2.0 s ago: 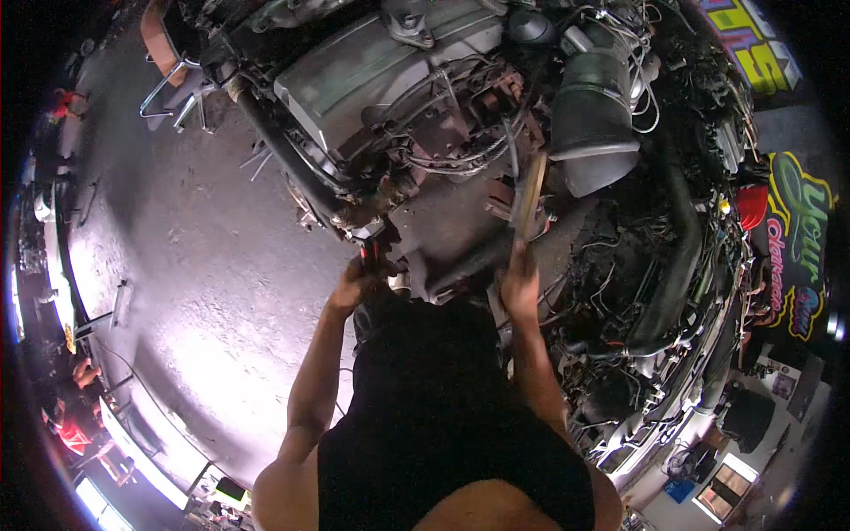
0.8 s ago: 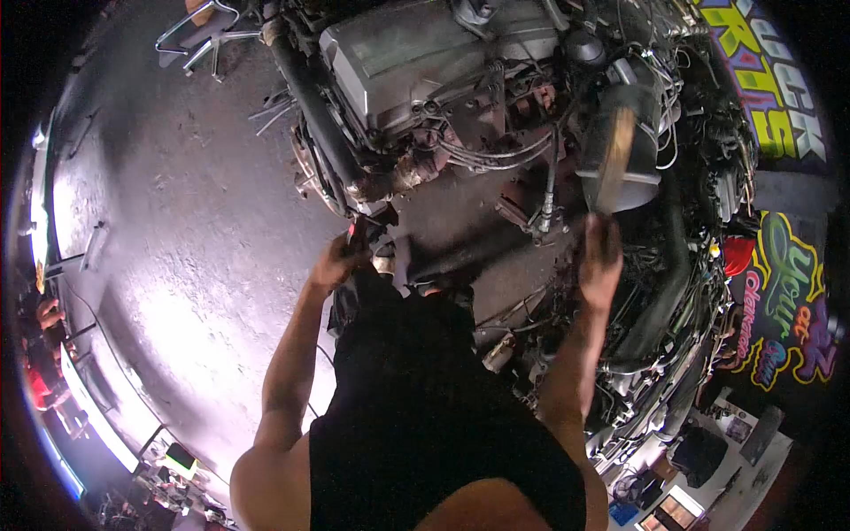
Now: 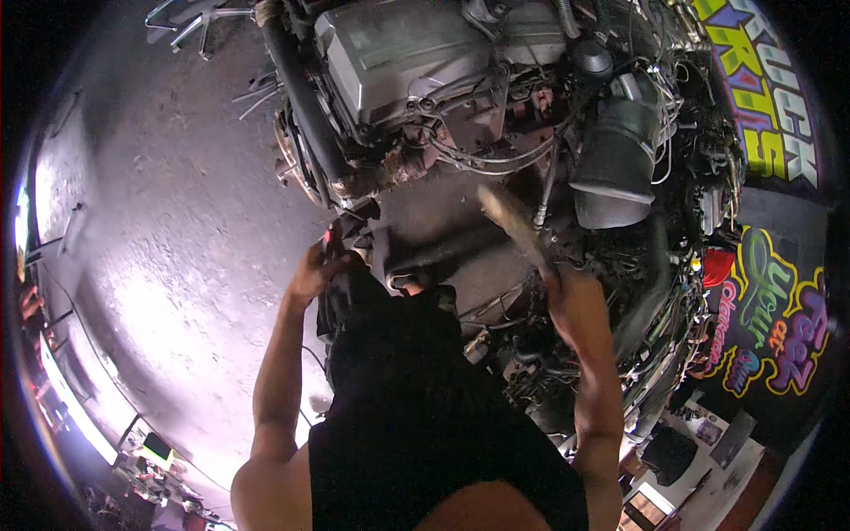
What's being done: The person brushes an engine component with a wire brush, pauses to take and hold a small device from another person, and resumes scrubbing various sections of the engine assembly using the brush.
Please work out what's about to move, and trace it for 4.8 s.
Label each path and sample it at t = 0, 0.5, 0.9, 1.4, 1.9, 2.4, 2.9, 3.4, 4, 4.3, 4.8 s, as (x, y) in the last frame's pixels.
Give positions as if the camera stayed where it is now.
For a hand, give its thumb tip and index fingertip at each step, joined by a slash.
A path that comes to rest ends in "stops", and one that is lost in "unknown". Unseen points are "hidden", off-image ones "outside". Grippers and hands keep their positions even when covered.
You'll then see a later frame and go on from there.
wooden-handled wire brush: (523, 238) (519, 244) (487, 218) (489, 216) (486, 225) (492, 223) (551, 226) (549, 223) (580, 206) (567, 267) (551, 230)
red and silver utility knife: (328, 240) (333, 243) (330, 243) (328, 238) (299, 245) (275, 254) (272, 269) (271, 280) (275, 270) (276, 276) (274, 280)
left hand: (345, 254)/(342, 250) (348, 257)/(345, 253) (347, 259)/(344, 254) (342, 251)/(336, 252) (310, 257)/(303, 251) (287, 263)/(279, 267) (283, 276)/(277, 286) (284, 286)/(281, 292) (285, 278)/(279, 283) (288, 283)/(282, 290) (286, 287)/(280, 295)
right hand: (547, 270)/(557, 273) (545, 275)/(548, 270) (516, 255)/(527, 259) (513, 248)/(523, 249) (505, 254)/(514, 255) (510, 261)/(520, 261) (536, 261)/(527, 264) (537, 256)/(532, 262) (578, 246)/(588, 236) (573, 297)/(580, 285) (560, 251)/(567, 242)

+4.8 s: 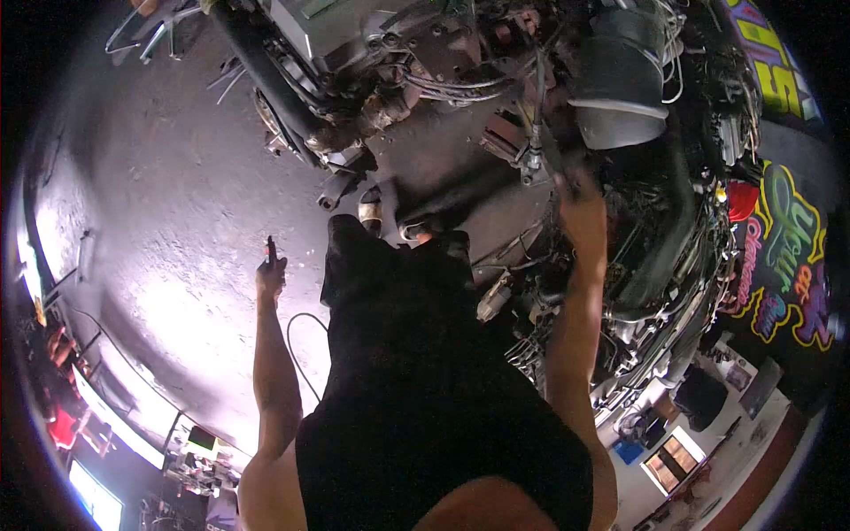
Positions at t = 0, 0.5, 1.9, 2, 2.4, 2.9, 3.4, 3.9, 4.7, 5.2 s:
wooden-handled wire brush: (551, 153) (549, 140) (529, 240) (542, 210) (536, 243) (520, 238) (524, 241) (497, 228) (560, 154) (571, 176)
red and silver utility knife: (271, 251) (283, 232) (263, 234) (266, 233) (266, 247) (266, 241) (269, 240) (273, 235) (284, 225) (288, 222)
left hand: (285, 256)/(280, 265) (295, 239)/(288, 248) (279, 239)/(277, 242) (282, 237)/(271, 229) (280, 254)/(276, 256) (281, 244)/(281, 247) (282, 245)/(280, 250) (287, 241)/(283, 249) (294, 235)/(290, 241) (299, 233)/(294, 239)
right hand: (564, 175)/(572, 165) (556, 170)/(567, 158) (556, 274)/(558, 264) (561, 244)/(563, 235) (561, 286)/(565, 271) (547, 273)/(552, 261) (539, 275)/(545, 267) (500, 271)/(504, 260) (558, 202)/(561, 194) (547, 220)/(533, 212)

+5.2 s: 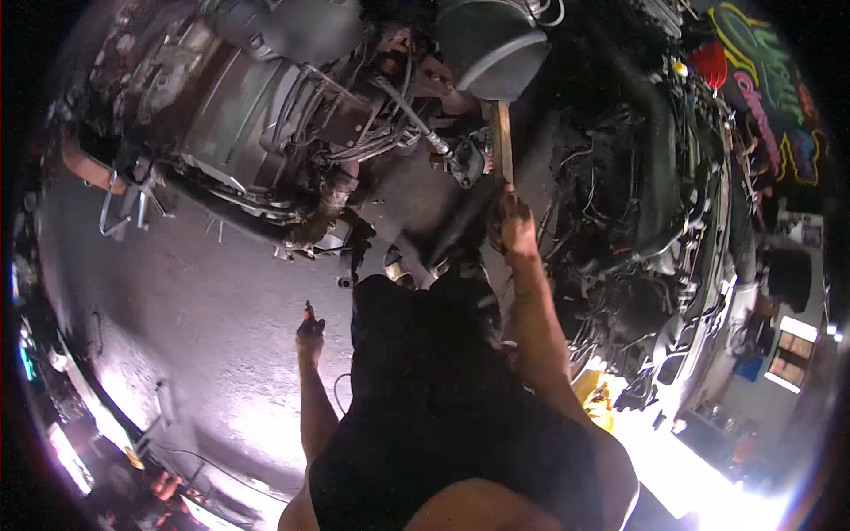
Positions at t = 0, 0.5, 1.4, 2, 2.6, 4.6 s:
wooden-handled wire brush: (503, 153) (490, 157) (528, 186) (484, 159) (470, 143) (508, 188)
red and silver utility knife: (309, 313) (299, 326) (344, 329) (342, 328) (346, 301) (354, 187)
left hand: (323, 318)/(321, 324) (311, 329)/(309, 337) (361, 329)/(362, 333) (357, 329)/(357, 334) (361, 306)/(360, 308) (376, 184)/(373, 180)
right hand: (502, 206)/(492, 205) (501, 205)/(502, 199) (550, 227)/(548, 212) (498, 209)/(495, 193) (501, 187)/(503, 182) (523, 208)/(507, 203)

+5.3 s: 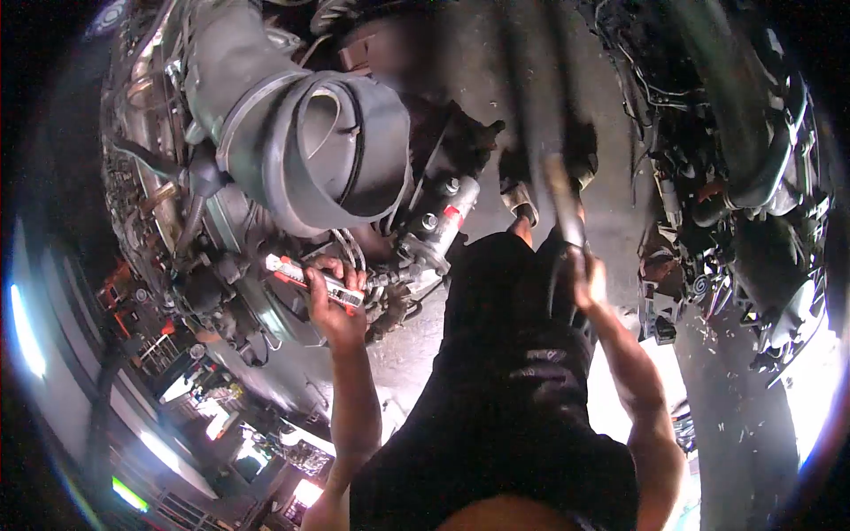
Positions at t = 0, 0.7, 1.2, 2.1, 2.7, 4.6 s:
wooden-handled wire brush: (567, 212) (493, 169) (567, 161) (492, 137) (504, 162) (471, 137)
red and silver utility knife: (315, 280) (322, 276) (322, 264) (318, 275) (324, 264) (321, 277)
left hand: (306, 271)/(329, 263) (318, 261)/(331, 255) (314, 250)/(331, 245) (323, 261)/(323, 247) (365, 253)/(333, 248) (334, 258)/(334, 258)
right hand: (571, 246)/(566, 248) (520, 203)/(525, 197) (584, 198)/(581, 205) (506, 172)/(506, 168) (526, 190)/(523, 191) (510, 159)/(508, 159)

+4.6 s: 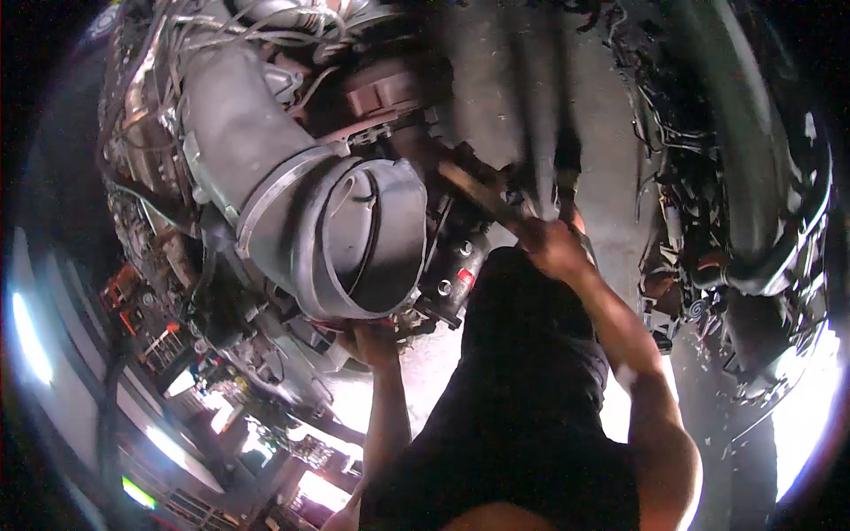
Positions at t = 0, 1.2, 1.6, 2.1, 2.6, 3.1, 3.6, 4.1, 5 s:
wooden-handled wire brush: (485, 196) (483, 189) (509, 165) (462, 145) (483, 166) (446, 125) (442, 125) (437, 126) (484, 124)
left hand: (354, 310)/(352, 307) (343, 313)/(360, 310) (342, 309)/(357, 307) (342, 313)/(353, 307) (340, 319)/(356, 319) (347, 318)/(353, 310) (342, 317)/(361, 323) (345, 309)/(352, 310) (337, 313)/(356, 312)
right hand: (522, 223)/(520, 219) (514, 200)/(509, 179) (544, 203)/(539, 193) (513, 208)/(509, 178) (527, 181)/(527, 173) (487, 121)/(490, 120) (479, 122)/(482, 118) (467, 120)/(482, 122) (532, 148)/(545, 145)

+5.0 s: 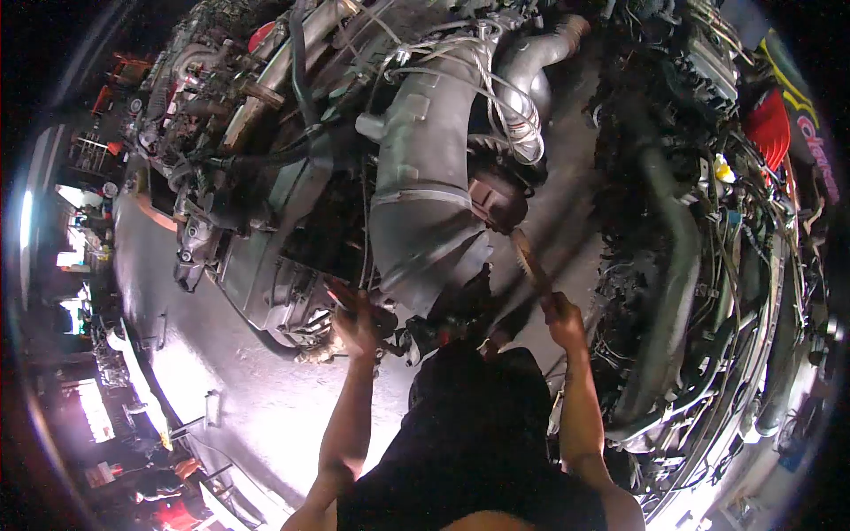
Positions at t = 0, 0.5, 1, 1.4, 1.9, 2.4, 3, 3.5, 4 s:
wooden-handled wire brush: (533, 267) (545, 264) (531, 194) (546, 203) (553, 212) (548, 205) (542, 196) (547, 144) (548, 139)
right hand: (547, 297)/(550, 300) (559, 290)/(564, 291) (546, 208)/(554, 209) (555, 212)/(566, 217) (565, 224)/(572, 235) (535, 258)/(540, 241) (530, 205)/(520, 207) (543, 154)/(531, 167) (543, 160)/(531, 165)

